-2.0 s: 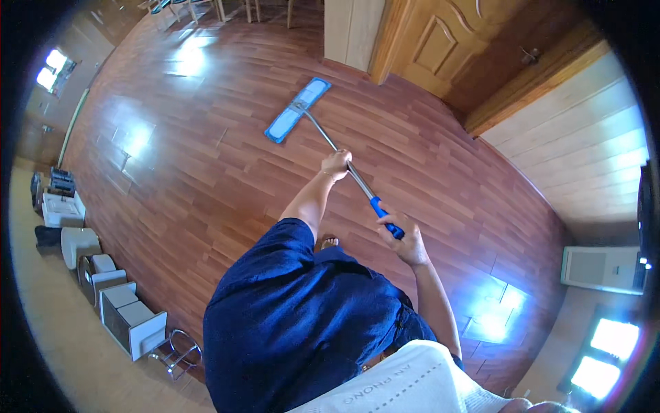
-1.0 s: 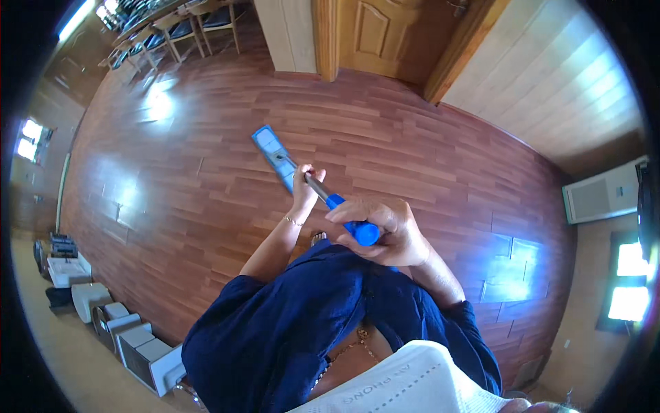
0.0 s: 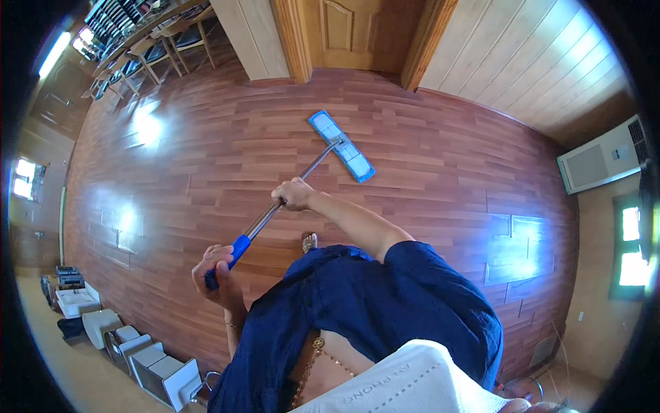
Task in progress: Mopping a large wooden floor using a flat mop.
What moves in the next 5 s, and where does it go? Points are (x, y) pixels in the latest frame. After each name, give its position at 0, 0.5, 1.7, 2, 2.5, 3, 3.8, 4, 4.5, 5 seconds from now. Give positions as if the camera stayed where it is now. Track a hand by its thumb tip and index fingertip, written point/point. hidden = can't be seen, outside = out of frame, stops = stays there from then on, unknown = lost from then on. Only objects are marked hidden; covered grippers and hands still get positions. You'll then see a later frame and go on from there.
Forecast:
blue flat mop with metal handle: (308, 171) (379, 147) (465, 259) (451, 260) (333, 273) (233, 280) (338, 341) (399, 345) (458, 347) (433, 383)
left hand: (219, 262)/(215, 262) (348, 218)/(341, 212) (438, 286)/(444, 279) (430, 287)/(430, 280) (287, 349)/(270, 346) (231, 394)/(212, 398) outside outside (435, 397)/(434, 393) outside
right hand: (279, 210)/(280, 207) (354, 171)/(351, 166) (452, 248)/(458, 253) (437, 246)/(442, 252) (331, 253)/(339, 255) (230, 291)/(245, 284) (295, 342)/(294, 337) (346, 335)/(349, 331) (442, 322)/(445, 322) (423, 354)/(426, 359)

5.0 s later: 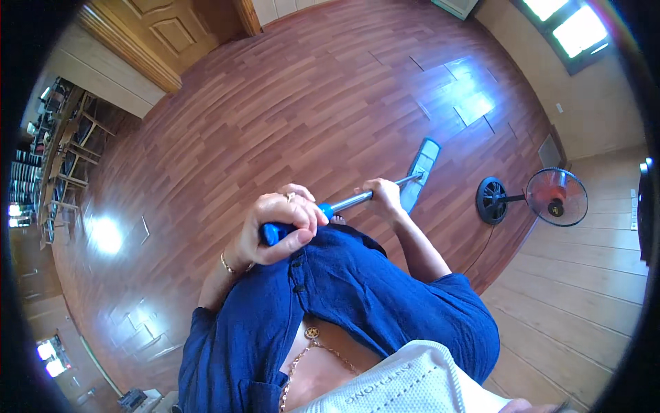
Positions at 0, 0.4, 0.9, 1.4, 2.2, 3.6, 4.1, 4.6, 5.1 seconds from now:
blue flat mop with metal handle: (361, 198) (316, 219) (270, 186) (320, 209) (292, 214) (320, 175) (303, 162) (299, 189) (272, 210)
left hand: (312, 239)/(305, 236) (280, 330)/(262, 320) (328, 314)/(307, 285) (335, 198)/(328, 194) (308, 202)/(304, 204) (305, 193)/(305, 199) (296, 184)/(299, 191) (304, 184)/(302, 192) (316, 193)/(310, 194)
right hand: (357, 192)/(368, 196) (308, 209)/(327, 209) (293, 225)/(284, 199) (360, 315)/(387, 296) (396, 247)/(402, 233) (385, 113)/(379, 111) (360, 74)/(354, 69) (364, 163)/(355, 159) (330, 212)/(326, 204)

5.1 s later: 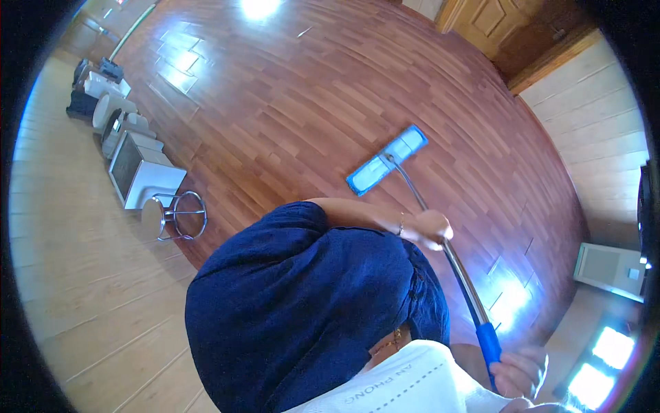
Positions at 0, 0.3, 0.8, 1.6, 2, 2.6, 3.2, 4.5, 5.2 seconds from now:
blue flat mop with metal handle: (421, 202) (418, 204) (473, 240) hidden hidden hidden hidden hidden hidden
left hand: (441, 248)/(437, 240) (446, 247)/(444, 240) (450, 219)/(443, 221) (581, 144)/(574, 157) (607, 78)/(609, 92) unknown
right hand: (491, 391)/(502, 379) (535, 356)/(537, 347) (561, 335)/(566, 314) unknown

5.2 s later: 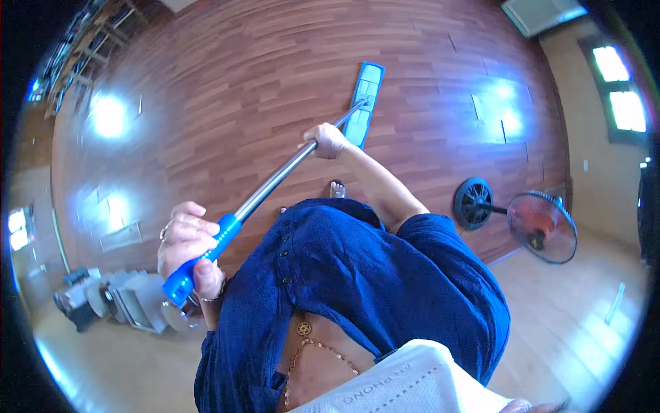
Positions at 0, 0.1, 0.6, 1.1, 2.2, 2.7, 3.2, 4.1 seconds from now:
blue flat mop with metal handle: (309, 148) (236, 171) (120, 139) (141, 12) hidden (157, 224) (201, 218) outside
left hand: (184, 272)/(183, 252) (127, 268)/(128, 253) unknown
right hand: (295, 156)/(295, 153) (259, 166)/(264, 163) (190, 151)/(198, 158) (192, 67)/(199, 78) (187, 83)/(198, 90) (226, 177)/(257, 162) (245, 169)/(260, 168) (317, 274)/(302, 259)

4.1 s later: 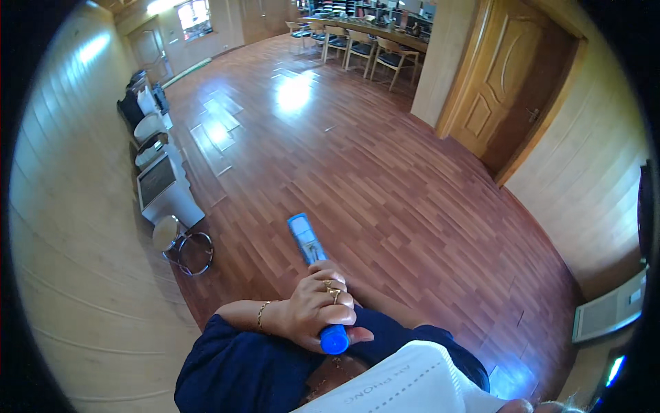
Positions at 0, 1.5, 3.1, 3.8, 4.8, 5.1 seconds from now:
blue flat mop with metal handle: (317, 258) (277, 247) (261, 210) (287, 234) (228, 269) (219, 269)
left hand: (365, 338)/(346, 323) (201, 225)/(208, 218) (289, 237)/(284, 229) (314, 250)/(305, 249) (249, 280)/(247, 283) (240, 283)/(239, 286)
right hand: (306, 282)/(306, 278) (304, 257)/(309, 268) (288, 234)/(298, 215) (279, 265)/(291, 257) (253, 244)/(252, 240) (235, 242)/(240, 241)

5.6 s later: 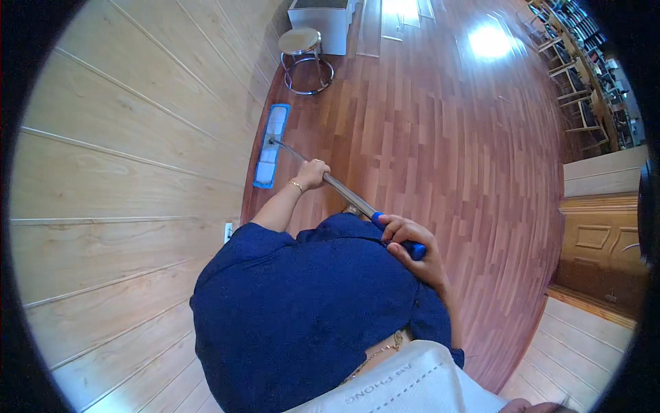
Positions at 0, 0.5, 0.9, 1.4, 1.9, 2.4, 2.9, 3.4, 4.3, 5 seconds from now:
blue flat mop with metal handle: (328, 178) (376, 187) (411, 192) (405, 101) (438, 117) (478, 260) (470, 318) (485, 306) (511, 159) (460, 121)
left hand: (324, 181)/(326, 178) (366, 193)/(364, 189) (394, 200)/(395, 197) (396, 138)/(401, 125) (420, 150)/(422, 150) (450, 263)/(450, 253) (422, 328)/(424, 327) (442, 319)/(444, 317) (487, 181)/(486, 175) (449, 141)/(443, 137)
right hand: (388, 248)/(395, 248) (443, 298)/(448, 283) (450, 340)/(448, 315) (418, 174)/(425, 176) (454, 192)/(457, 201) (455, 363)/(471, 351) outside (423, 396)/(439, 397) (511, 217)/(514, 214) (497, 191)/(497, 193)

